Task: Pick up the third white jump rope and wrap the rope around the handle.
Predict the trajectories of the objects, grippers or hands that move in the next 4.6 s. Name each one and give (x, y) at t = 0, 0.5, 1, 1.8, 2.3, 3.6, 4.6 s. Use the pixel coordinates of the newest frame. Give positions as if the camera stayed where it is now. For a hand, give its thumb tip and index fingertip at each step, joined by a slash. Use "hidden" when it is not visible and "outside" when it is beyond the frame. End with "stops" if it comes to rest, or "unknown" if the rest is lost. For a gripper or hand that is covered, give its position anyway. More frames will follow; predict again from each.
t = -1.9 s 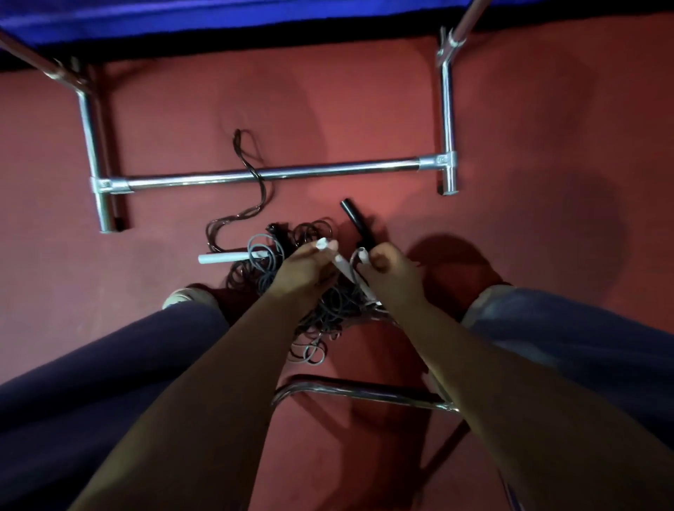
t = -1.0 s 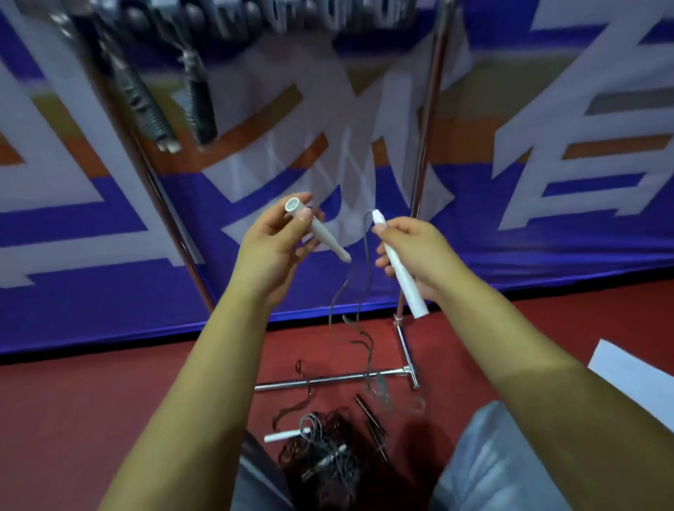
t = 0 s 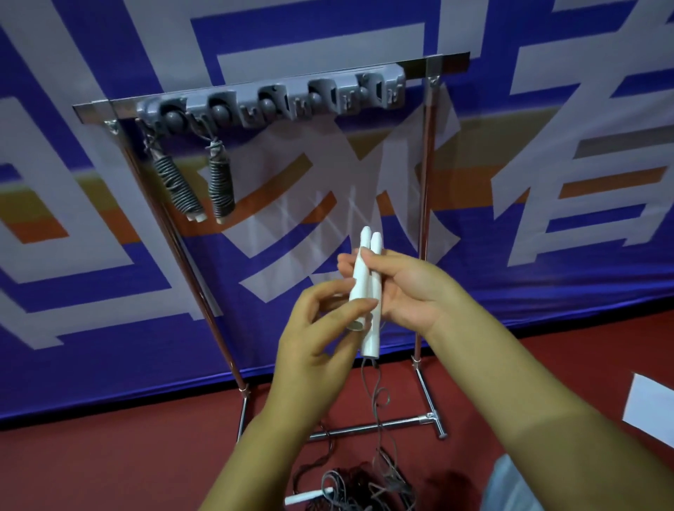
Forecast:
white-handled jump rope with gray cord: (368, 289) (404, 300) (404, 307) (431, 264) (435, 251) (426, 235) (472, 236)
left hand: (361, 322)/(373, 294) (335, 239)/(351, 224) (382, 188)/(371, 234) (391, 263)/(401, 273) (398, 280)/(408, 287) (383, 242)/(399, 253) (429, 261)/(411, 242)
right hand: (356, 253)/(345, 253) (374, 252)/(359, 248) (379, 279)/(354, 278) (417, 232)/(415, 232) (427, 223)/(421, 211) (427, 214)/(426, 198) (472, 185)/(470, 209)

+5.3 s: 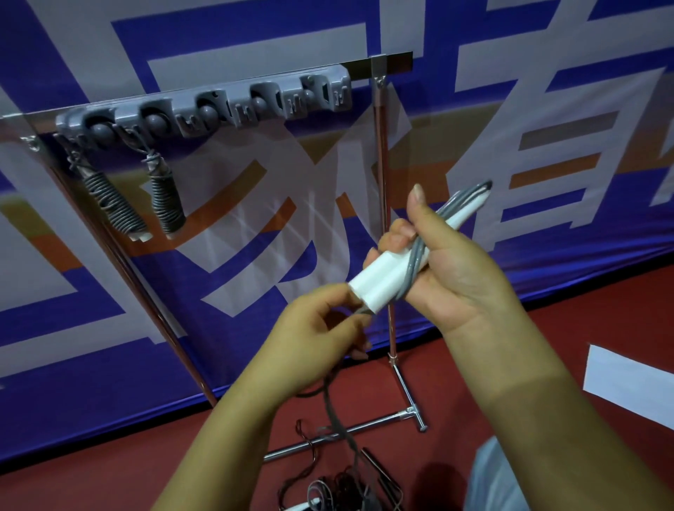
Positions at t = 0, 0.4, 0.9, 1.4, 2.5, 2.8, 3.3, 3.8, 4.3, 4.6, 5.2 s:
white-handled jump rope with gray cord: (416, 251) (406, 273) (414, 260) (403, 264) (411, 256) (396, 268) (387, 305) (401, 289) (396, 287) (402, 285) (387, 290)
left hand: (362, 319)/(375, 309) (310, 288)/(327, 273) (364, 302)/(377, 315) (406, 368)/(403, 356) (410, 345)/(419, 345) (398, 360)/(406, 365) (326, 314)/(326, 314) (346, 314)/(347, 333) (326, 299)/(345, 325) (335, 304)/(367, 319) (318, 286)/(332, 298)
right hand: (414, 186)/(412, 213) (385, 224)/(399, 241) (393, 220)/(405, 238) (396, 223)/(395, 233) (408, 204)/(406, 222) (395, 214)/(396, 232) (366, 262)/(378, 283) (379, 257)/(392, 272) (356, 259)/(379, 279) (359, 256)/(379, 273) (339, 271)/(353, 280)

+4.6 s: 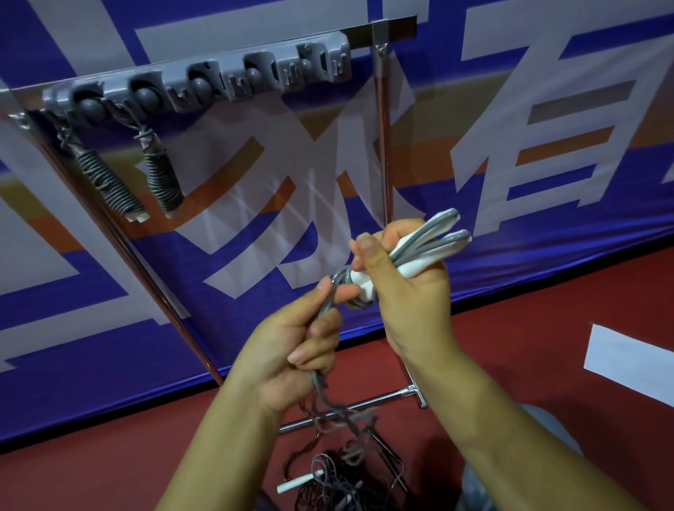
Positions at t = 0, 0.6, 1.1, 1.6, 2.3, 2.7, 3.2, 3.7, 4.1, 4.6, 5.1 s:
white-handled jump rope with gray cord: (400, 260) (385, 266) (396, 266) (419, 255) (398, 270) (376, 307) (371, 304) (378, 292) (374, 288) (365, 298) (341, 313)
left hand: (332, 281)/(365, 296) (315, 263)/(330, 275) (337, 281)/(337, 284) (343, 288)/(372, 304) (383, 342)/(380, 294) (312, 315)/(300, 314) (309, 321)/(301, 328) (337, 322)/(349, 316) (357, 336)/(362, 315) (344, 318)/(342, 304) (315, 323)/(325, 323)
right hand: (355, 231)/(376, 248) (335, 246)/(349, 254) (347, 244)/(368, 261) (399, 214)/(409, 235) (397, 213)/(392, 234) (354, 257)/(366, 278) (334, 278)/(353, 290) (344, 271)/(359, 283) (355, 255)/(362, 268) (356, 261)/(376, 269) (352, 347)/(350, 290)

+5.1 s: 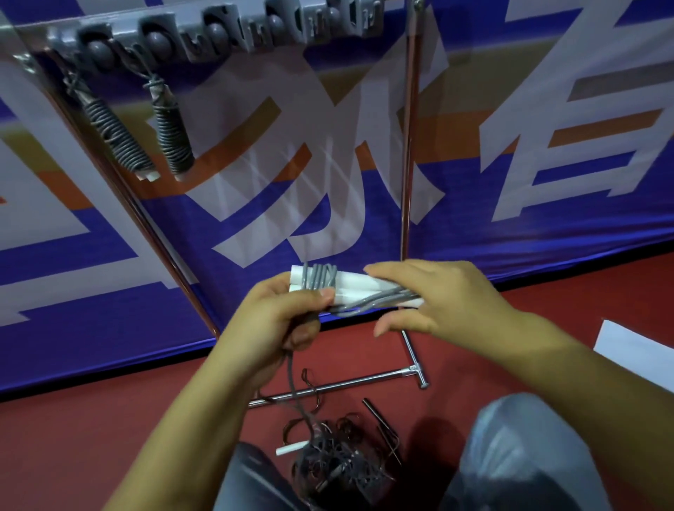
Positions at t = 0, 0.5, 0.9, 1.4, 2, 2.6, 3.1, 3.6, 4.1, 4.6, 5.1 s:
white-handled jump rope with gray cord: (358, 289) (380, 320) (390, 303) (392, 286) (395, 287) (393, 302) (407, 390) (393, 383) (386, 345) (388, 337) (391, 298)
left hand: (330, 297)/(340, 297) (353, 321)/(365, 307) (357, 300)/(352, 307) (345, 290)/(343, 293) (348, 306)/(359, 300) (338, 321)/(349, 304) (356, 350)/(333, 338) (352, 341)/(349, 333) (359, 323)/(341, 310) (361, 322)/(355, 321) (376, 286)/(404, 316)
right hand: (368, 325)/(367, 265) (379, 339)/(355, 308) (382, 319)/(382, 249) (389, 300)/(387, 240) (402, 299)/(380, 239) (423, 308)/(377, 263) (428, 380)/(354, 357) (378, 388)/(341, 354) (371, 357)/(354, 308) (369, 343)/(364, 287) (386, 309)/(386, 258)

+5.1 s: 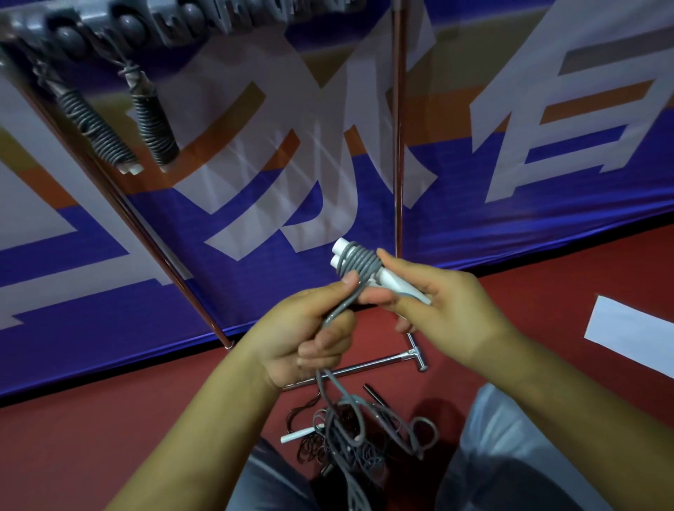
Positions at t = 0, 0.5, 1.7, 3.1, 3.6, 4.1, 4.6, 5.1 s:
white-handled jump rope with gray cord: (383, 280) (389, 286) (415, 330) (384, 345) (386, 318) (388, 277) (397, 260) (429, 197)
left hand: (367, 269)/(397, 297) (367, 322)/(374, 307) (367, 334)/(341, 329) (371, 334)/(348, 333) (362, 314)/(352, 318) (339, 272)/(386, 315) (383, 314)/(388, 302) (350, 344)/(343, 354)
right hand: (379, 292)/(377, 241) (389, 298)/(378, 248) (445, 336)/(394, 305) (372, 361)/(369, 337) (370, 334)/(365, 288) (377, 290)/(381, 253) (391, 273)/(395, 238) (422, 198)/(432, 171)

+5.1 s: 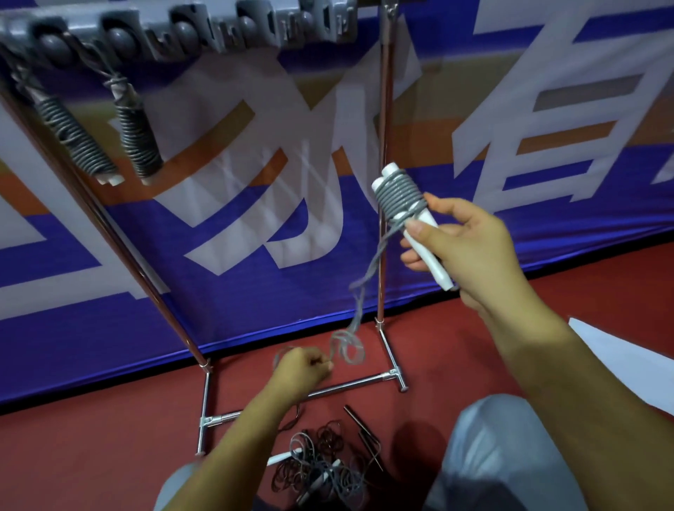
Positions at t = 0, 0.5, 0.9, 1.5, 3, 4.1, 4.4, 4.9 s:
white-handled jump rope with gray cord: (413, 221) (390, 228) (384, 230) (397, 252) (414, 277) (391, 388) (393, 387) (388, 374)
left hand: (331, 366)/(324, 376) (333, 360)/(336, 336) (375, 256)/(386, 259) (376, 246)/(419, 280) (380, 342)/(350, 334) (370, 381)/(363, 366) (386, 384)/(370, 360) (383, 366)/(367, 356)
right hand: (407, 223)/(416, 198) (384, 237)/(389, 202) (378, 242)/(379, 201) (392, 265)/(392, 220) (452, 275)/(402, 256) (384, 397)/(366, 368) (385, 398)/(373, 369) (382, 386)/(381, 352)

